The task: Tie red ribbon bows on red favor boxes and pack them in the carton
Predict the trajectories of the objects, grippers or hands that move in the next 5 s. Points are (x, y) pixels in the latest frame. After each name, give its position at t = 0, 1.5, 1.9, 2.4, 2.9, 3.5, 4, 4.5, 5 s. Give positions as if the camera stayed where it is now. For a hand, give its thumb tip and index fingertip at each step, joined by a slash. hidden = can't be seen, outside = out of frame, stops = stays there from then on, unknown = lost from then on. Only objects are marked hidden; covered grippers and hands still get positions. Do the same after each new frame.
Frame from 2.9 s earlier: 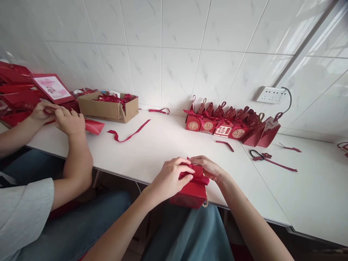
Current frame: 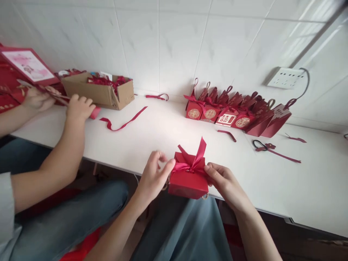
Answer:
red favor box with rope handles: (188, 178) (180, 158) (180, 153) (181, 158) (181, 163) (180, 162) (186, 164) (287, 174) outside
red satin bow ribbon: (191, 166) (180, 148) (181, 145) (180, 149) (182, 155) (181, 154) (184, 158) outside (261, 167)
left hand: (174, 158)/(170, 161) (172, 157)/(175, 152) (172, 157)/(177, 145) (178, 149)/(180, 148) (183, 161)/(184, 149) (177, 165)/(175, 138) (161, 170)/(154, 159) (205, 164)/(204, 158) (214, 172)/(212, 171)
right hand: (204, 164)/(210, 180) (197, 161)/(193, 178) (168, 151)/(173, 170) (174, 174)/(175, 186) (194, 171)/(194, 183) (183, 174)/(198, 145) (187, 181)/(208, 149) outside/(328, 158) unknown

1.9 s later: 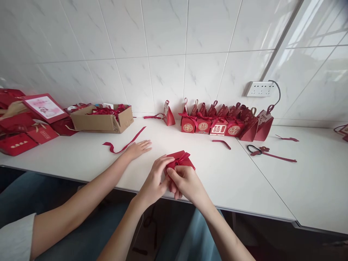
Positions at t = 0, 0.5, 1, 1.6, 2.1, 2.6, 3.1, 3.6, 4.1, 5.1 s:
red favor box with rope handles: (178, 167) (180, 172) (181, 177) (180, 176) (185, 177) (274, 174) outside (205, 189) (206, 192) (181, 181)
red satin bow ribbon: (178, 159) (179, 164) (181, 169) (180, 168) (182, 172) (323, 160) (251, 171) (205, 179) (206, 181) (184, 170)
left hand: (171, 172)/(174, 160) (176, 163)/(177, 162) (181, 174)/(181, 163) (176, 179)/(172, 154) (161, 186)/(154, 176) (202, 175)/(201, 169) (213, 182)/(212, 181) (198, 190)/(195, 168) (166, 152)/(164, 157) (147, 157)/(141, 147)
right hand: (166, 167)/(172, 184) (174, 188)/(177, 201) (191, 183)/(195, 196) (183, 188)/(193, 158) (186, 194)/(201, 160) (330, 190)/(301, 155) outside (213, 207)/(218, 174) (259, 174)/(256, 181) (218, 164)/(219, 167)

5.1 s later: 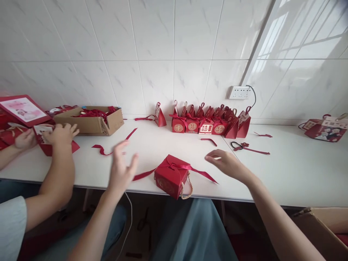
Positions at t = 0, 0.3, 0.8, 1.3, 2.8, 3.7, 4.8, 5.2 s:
red favor box with rope handles: (172, 176) (171, 176) (171, 176) (170, 176) (182, 171) (179, 175) (177, 180) (176, 180)
left hand: (139, 154)/(134, 146) (164, 167)/(163, 163) (160, 163)/(160, 166) (163, 160)/(161, 165) (170, 164)/(166, 171) (165, 167)/(157, 177) (166, 171)/(168, 174) (172, 167)/(167, 172)
right hand: (204, 158)/(205, 161) (180, 171)/(187, 171) (179, 177)/(190, 183) (176, 178)/(183, 184) (196, 157)/(195, 156) (191, 164)/(198, 172) (179, 165)/(173, 167) (177, 164)/(175, 164)

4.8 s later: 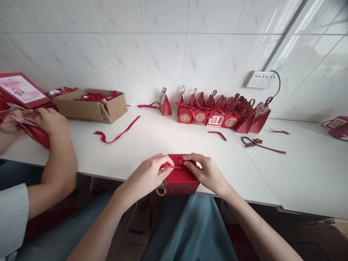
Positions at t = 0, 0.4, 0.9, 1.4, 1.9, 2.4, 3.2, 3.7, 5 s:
red satin bow ribbon: (178, 164) (178, 161) (176, 159) (179, 163) (181, 163) (182, 164) (183, 168) (182, 166) (181, 173)
left hand: (170, 168)/(173, 170) (178, 164)/(171, 169) (175, 157)/(182, 162) (178, 155)/(178, 157) (183, 166)/(183, 168) (182, 162)/(182, 171) (181, 162)/(180, 174) (178, 159)/(178, 169) (173, 173)/(171, 181)
right hand: (185, 162)/(179, 163) (183, 160)/(181, 160) (180, 162)/(176, 161) (182, 161)/(188, 164) (184, 162)/(186, 165) (186, 162)/(183, 163) (184, 172)/(181, 171) (189, 170)/(186, 173) (199, 179)/(198, 183)

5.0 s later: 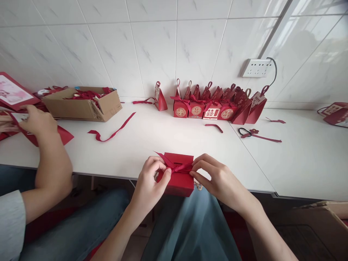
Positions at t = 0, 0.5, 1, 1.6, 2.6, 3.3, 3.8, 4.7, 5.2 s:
red satin bow ribbon: (176, 167) (173, 168) (175, 170) (179, 169) (178, 168) (172, 166) (175, 169) (183, 169) (184, 168)
left hand: (168, 168)/(167, 176) (169, 170)/(167, 178) (166, 171)/(167, 177) (171, 168)/(171, 175) (166, 166)/(169, 173) (168, 171)/(169, 170) (167, 171)/(170, 169) (165, 173)/(182, 168) (167, 173)/(183, 170)
right hand: (194, 172)/(193, 176) (164, 157)/(164, 159) (168, 151)/(165, 155) (187, 183)/(195, 186) (191, 167)/(198, 178) (175, 163)/(176, 168) (177, 159)/(177, 164) (186, 151)/(187, 155) (194, 158)/(199, 164)

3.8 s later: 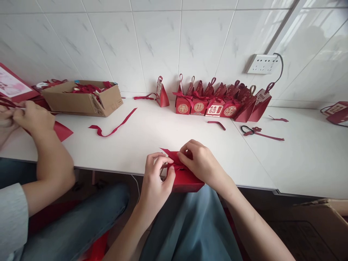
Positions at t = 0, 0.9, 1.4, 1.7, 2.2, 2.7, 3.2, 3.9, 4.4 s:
red satin bow ribbon: (178, 165) (187, 165) (188, 164) (187, 160) (188, 161) (188, 160) (188, 160) (187, 157) (187, 155)
left hand: (170, 166)/(173, 164) (168, 168)/(185, 164) (170, 169)/(187, 165) (171, 168)/(190, 164) (172, 169)/(187, 159) stops
right hand: (180, 154)/(180, 159) (190, 147)/(190, 151) (197, 153)/(202, 160) (192, 138)/(193, 139) (193, 174)/(198, 176) (195, 161)/(196, 169) (192, 173)/(194, 173) (192, 161)/(196, 167) (194, 162)/(195, 167)

